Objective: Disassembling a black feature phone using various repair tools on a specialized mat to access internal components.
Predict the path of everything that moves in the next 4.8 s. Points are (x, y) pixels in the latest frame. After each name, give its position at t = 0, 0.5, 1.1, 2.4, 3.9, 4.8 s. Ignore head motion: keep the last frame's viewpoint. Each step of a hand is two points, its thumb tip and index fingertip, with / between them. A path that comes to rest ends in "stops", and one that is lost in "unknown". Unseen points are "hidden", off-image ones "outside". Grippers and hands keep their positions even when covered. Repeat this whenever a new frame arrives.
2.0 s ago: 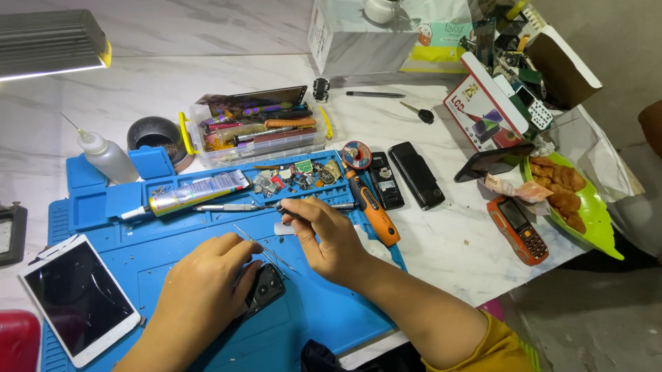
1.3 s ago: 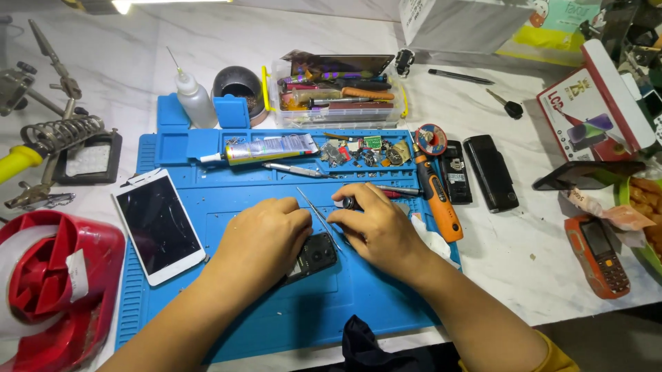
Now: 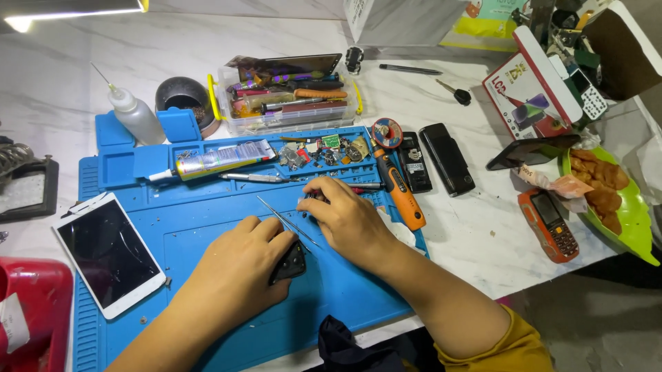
black phone back housing: (288, 262) (284, 260) (276, 256) (251, 221) hidden (235, 230)
folded banknotes: (554, 184) (554, 184) (554, 184) (580, 171) (262, 236) hidden
silver precision screwdriver: (318, 197) (321, 197) (335, 239) stops
left hand: (279, 279)/(279, 257) (280, 280)/(279, 253) (270, 275)/(267, 251) (245, 224)/(240, 214) (272, 210)/(273, 199) unknown
right hand: (317, 209)/(301, 205) (309, 214)/(301, 206) (539, 169)/(548, 155) (578, 188)/(581, 188) (296, 214)/(290, 198) (300, 232)/(287, 234)

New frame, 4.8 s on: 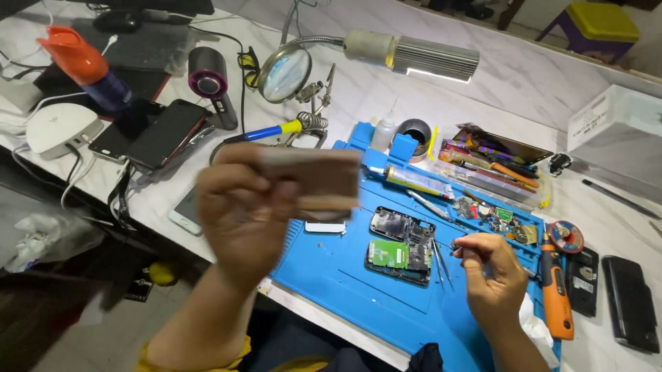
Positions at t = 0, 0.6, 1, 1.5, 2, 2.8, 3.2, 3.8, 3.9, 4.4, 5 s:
green phone circuit board with screen and keypad: (398, 255) (398, 255) (398, 255) (398, 255) (398, 255) (397, 256) (397, 256) (397, 260) (399, 260) (451, 232) (460, 234)
folded banknotes: (310, 184) (190, 175) hidden hidden hidden hidden hidden (179, 178) stops
left hand: (288, 185)/(255, 181) (175, 175)/(189, 168) (204, 174)/(204, 174) (202, 183)/(202, 178) (202, 175)/(194, 176) (226, 212)/(195, 175) (228, 198)/(192, 178) unknown
right hand: (468, 248)/(458, 244) (460, 251)/(450, 248) (447, 254)/(440, 252) (442, 259)/(436, 256) (442, 256)/(435, 255) (409, 274)/(411, 250) (408, 278)/(412, 245) (413, 286)/(414, 251) (415, 281)/(415, 252) (466, 239)/(464, 228) (468, 237)/(470, 227)

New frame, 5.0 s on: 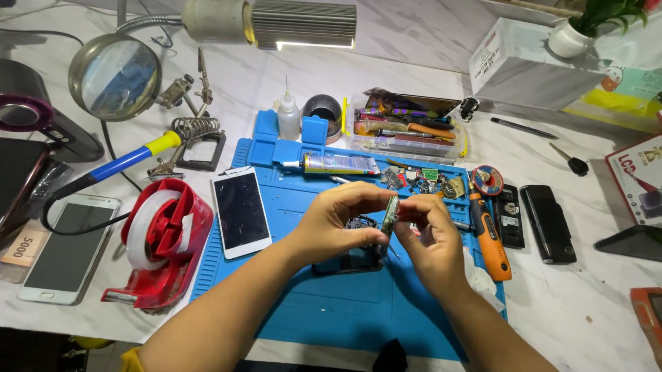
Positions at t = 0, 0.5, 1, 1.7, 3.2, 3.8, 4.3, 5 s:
green phone circuit board with screen and keypad: (390, 217) (376, 221) (382, 224) (387, 222) (387, 205) (384, 207) (396, 213) (339, 173)
left hand: (392, 240)/(395, 196) (396, 242)/(394, 202) (394, 237)/(399, 205) (395, 232)/(400, 203) (376, 214)/(374, 208) (376, 210)/(372, 210) (380, 217)/(380, 216) (333, 171)/(339, 169)
right hand: (397, 223)/(398, 209) (406, 236)/(406, 211) (407, 229)/(407, 210) (409, 224)/(410, 208) (415, 212)/(410, 188) (417, 216)/(415, 200) (410, 217)/(420, 215) (397, 226)/(393, 219)

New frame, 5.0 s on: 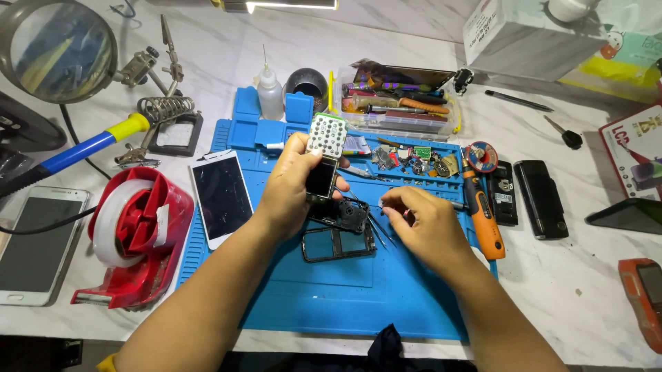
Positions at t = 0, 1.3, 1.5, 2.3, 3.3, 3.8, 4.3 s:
green phone circuit board with screen and keypad: (324, 155) (354, 186) (356, 195) (376, 232) (370, 235) (367, 213) (366, 214)
silver precision screwdriver: (453, 205) (454, 186) (485, 198) (497, 243) (467, 269) (451, 192) (433, 183)
left hand: (318, 152)/(324, 150) (338, 167)/(371, 172) (342, 176)/(375, 190) (367, 225)/(394, 234) (369, 238)/(388, 229) (364, 177)/(374, 236) (357, 172)/(373, 235)
right hand: (388, 208)/(384, 201) (453, 183)/(447, 186) (484, 198)/(511, 180) (479, 249)/(548, 221) (439, 270)/(498, 269) (437, 193)/(475, 174) (438, 177)/(454, 164)

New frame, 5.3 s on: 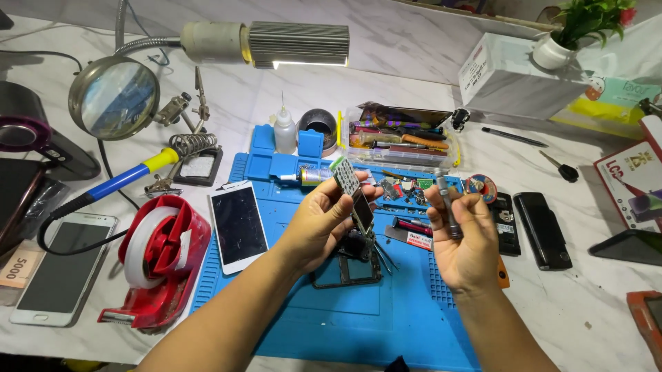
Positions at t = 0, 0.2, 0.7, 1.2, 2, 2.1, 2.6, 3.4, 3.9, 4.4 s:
green phone circuit board with screen and keypad: (353, 193) (345, 188) (322, 202) (328, 207) (357, 211) (358, 214) (371, 226) (387, 238) stops
silver precision screwdriver: (447, 205) (426, 205) hidden hidden (391, 285) stops
flat metal pry blade with red and white label: (414, 239) (414, 239) (414, 239) (404, 229) (415, 230) (422, 217) (462, 196) (506, 244) (502, 235) (509, 235)
curved metal tweezers: (383, 254) (383, 254) (386, 247) (390, 240) (404, 247) stops
left hand: (351, 194)/(365, 174) (337, 182)/(355, 168) (304, 173)/(327, 186) (313, 174)/(339, 182) (357, 219)/(370, 191) (356, 216)/(368, 194) (361, 208)/(390, 211) (378, 227)/(391, 258) (382, 229)/(393, 259) (384, 227)/(390, 258)
right hand: (463, 204)/(461, 211) (423, 218)/(437, 199) (380, 261)/(368, 241) (404, 242)/(403, 230) (420, 233)/(425, 239) (425, 221)/(427, 228) (445, 210)/(456, 205) (443, 241)/(442, 238) (437, 242)/(451, 243) (438, 240)/(441, 243)

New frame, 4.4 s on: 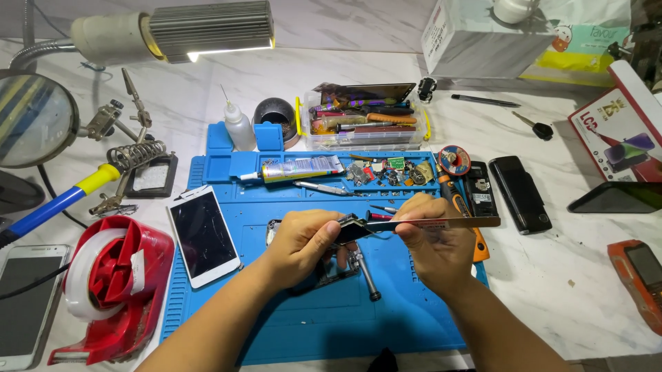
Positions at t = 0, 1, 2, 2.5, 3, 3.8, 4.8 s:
green phone circuit board with screen and keypad: (349, 229) (344, 231) (347, 232) (349, 224) (344, 219) (338, 213) (341, 223)
flat metal pry blade with red and white label: (434, 223) (425, 216) (411, 199) (433, 204) (384, 235) (387, 222) (391, 233)
left hand: (338, 219)/(351, 249) (337, 214)/(342, 252) (342, 216)/(351, 255) (343, 216)/(345, 241) (345, 226)/(339, 225) (340, 219)/(335, 221) (343, 225)/(334, 232)
right hand: (397, 224)/(402, 226) (388, 216)/(390, 222) (384, 202)/(387, 211) (408, 200)/(407, 198) (363, 222)/(360, 222) (363, 212)/(361, 212) (367, 229)/(366, 230)

